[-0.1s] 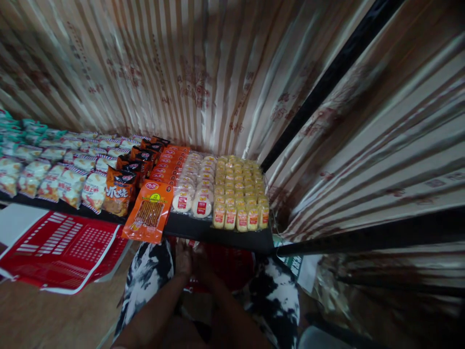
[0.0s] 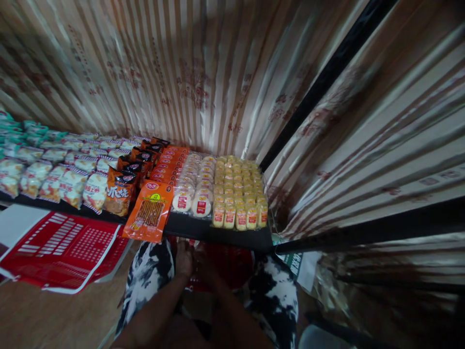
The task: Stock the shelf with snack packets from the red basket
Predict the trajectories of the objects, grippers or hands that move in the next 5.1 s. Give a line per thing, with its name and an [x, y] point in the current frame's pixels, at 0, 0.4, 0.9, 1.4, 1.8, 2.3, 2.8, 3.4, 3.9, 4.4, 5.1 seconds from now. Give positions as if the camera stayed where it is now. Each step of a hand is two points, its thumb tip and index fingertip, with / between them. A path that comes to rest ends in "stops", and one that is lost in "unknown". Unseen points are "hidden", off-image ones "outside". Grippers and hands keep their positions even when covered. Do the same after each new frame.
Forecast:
round white cake packet with red label: hidden [197, 255] [201, 260] [199, 266] [197, 264] [197, 253] [190, 239] [182, 220] [180, 212] [181, 209] [181, 206]

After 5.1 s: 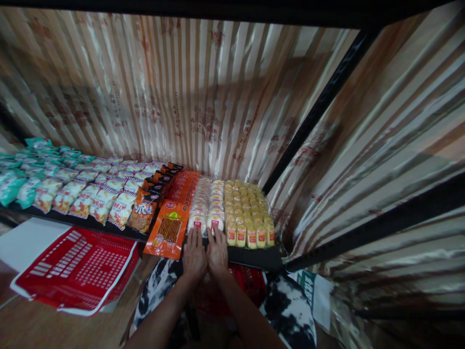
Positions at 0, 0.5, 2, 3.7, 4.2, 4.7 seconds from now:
left hand: [200, 248]/[201, 230] [199, 247]/[200, 229] [203, 266]/[205, 250] [199, 271]/[201, 264] [203, 281]/[203, 268] [201, 279]/[203, 270]
right hand: [212, 245]/[208, 227] [211, 245]/[210, 227] [207, 264]/[202, 250] unknown

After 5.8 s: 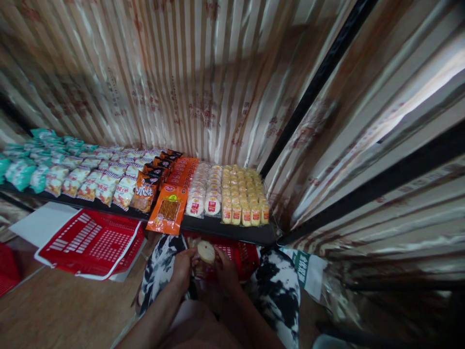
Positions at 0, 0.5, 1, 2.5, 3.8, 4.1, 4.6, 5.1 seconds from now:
round white cake packet with red label: [206, 252] [207, 254] [209, 251] [208, 245] [211, 217] [212, 214] stops
left hand: [196, 252]/[199, 249] [194, 257]/[196, 253] [197, 257]/[199, 256] [204, 246]/[198, 243] [206, 214]/[204, 205] [205, 214]/[203, 203] [203, 218]/[207, 210] [198, 227]/[204, 217]
right hand: [216, 258]/[211, 247] [218, 257]/[215, 250] [217, 250]/[217, 249] [211, 256]/[201, 252] [212, 236]/[208, 222] [211, 236]/[208, 221] [210, 233]/[207, 219] [211, 232]/[209, 217]

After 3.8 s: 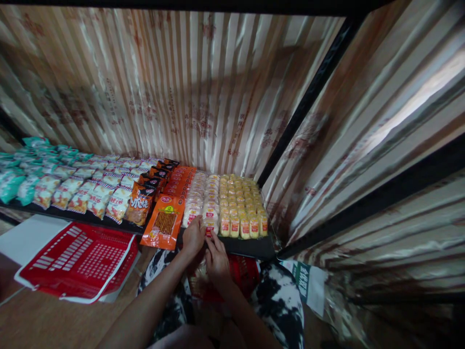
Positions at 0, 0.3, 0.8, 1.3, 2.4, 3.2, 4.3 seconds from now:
left hand: [203, 226]/[200, 216] [202, 226]/[200, 214] [200, 231]/[204, 222] [194, 240]/[201, 229] [196, 230]/[200, 217] [202, 234]/[208, 222] [202, 235]/[208, 222]

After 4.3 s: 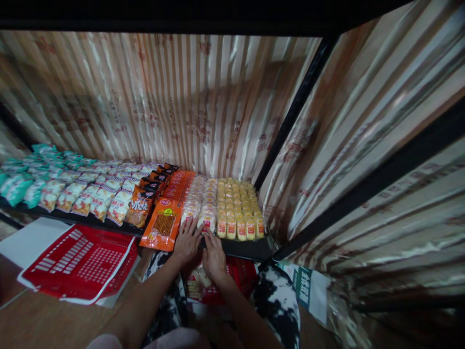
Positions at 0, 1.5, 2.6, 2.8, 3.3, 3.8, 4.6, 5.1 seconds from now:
left hand: [200, 237]/[205, 224] [240, 227]/[243, 214] [234, 190]/[233, 183] [235, 191]/[234, 184] [235, 186]/[234, 181] [236, 185]/[235, 181] [238, 192]/[236, 186] [239, 197]/[236, 191]
right hand: [207, 251]/[204, 233] [246, 216]/[248, 208] [239, 189]/[239, 183] [238, 190]/[239, 184] [237, 186]/[238, 181] [240, 186]/[241, 182] [242, 192]/[243, 186] [241, 197]/[241, 190]

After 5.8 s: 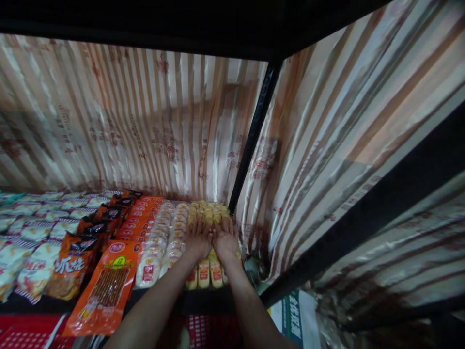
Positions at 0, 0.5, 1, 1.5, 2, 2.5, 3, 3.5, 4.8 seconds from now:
left hand: [211, 234]/[209, 224] [214, 245]/[212, 233] [215, 254]/[213, 238] [212, 264]/[209, 244] [212, 273]/[210, 252] [191, 271]/[189, 251] [167, 268]/[169, 249] [161, 251]/[160, 233] [165, 233]/[168, 219]
right hand: [216, 231]/[215, 222] [219, 238]/[219, 230] [223, 246]/[224, 236] [229, 255]/[238, 243] [225, 262]/[234, 248] [200, 264]/[207, 246] [170, 268]/[170, 250] [161, 243]/[162, 232] [166, 225]/[167, 219]

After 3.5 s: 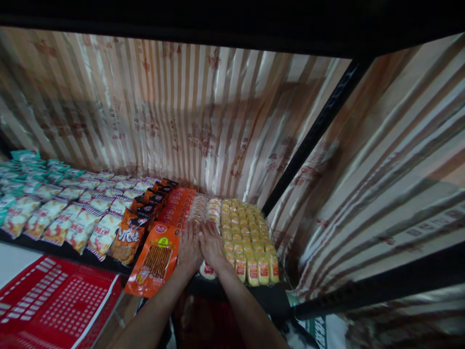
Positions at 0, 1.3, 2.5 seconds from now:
left hand: [199, 242]/[198, 225] [200, 225]/[202, 213] [207, 287]/[212, 275]
right hand: [201, 234]/[200, 224] [202, 218]/[202, 212] [205, 288]/[197, 275]

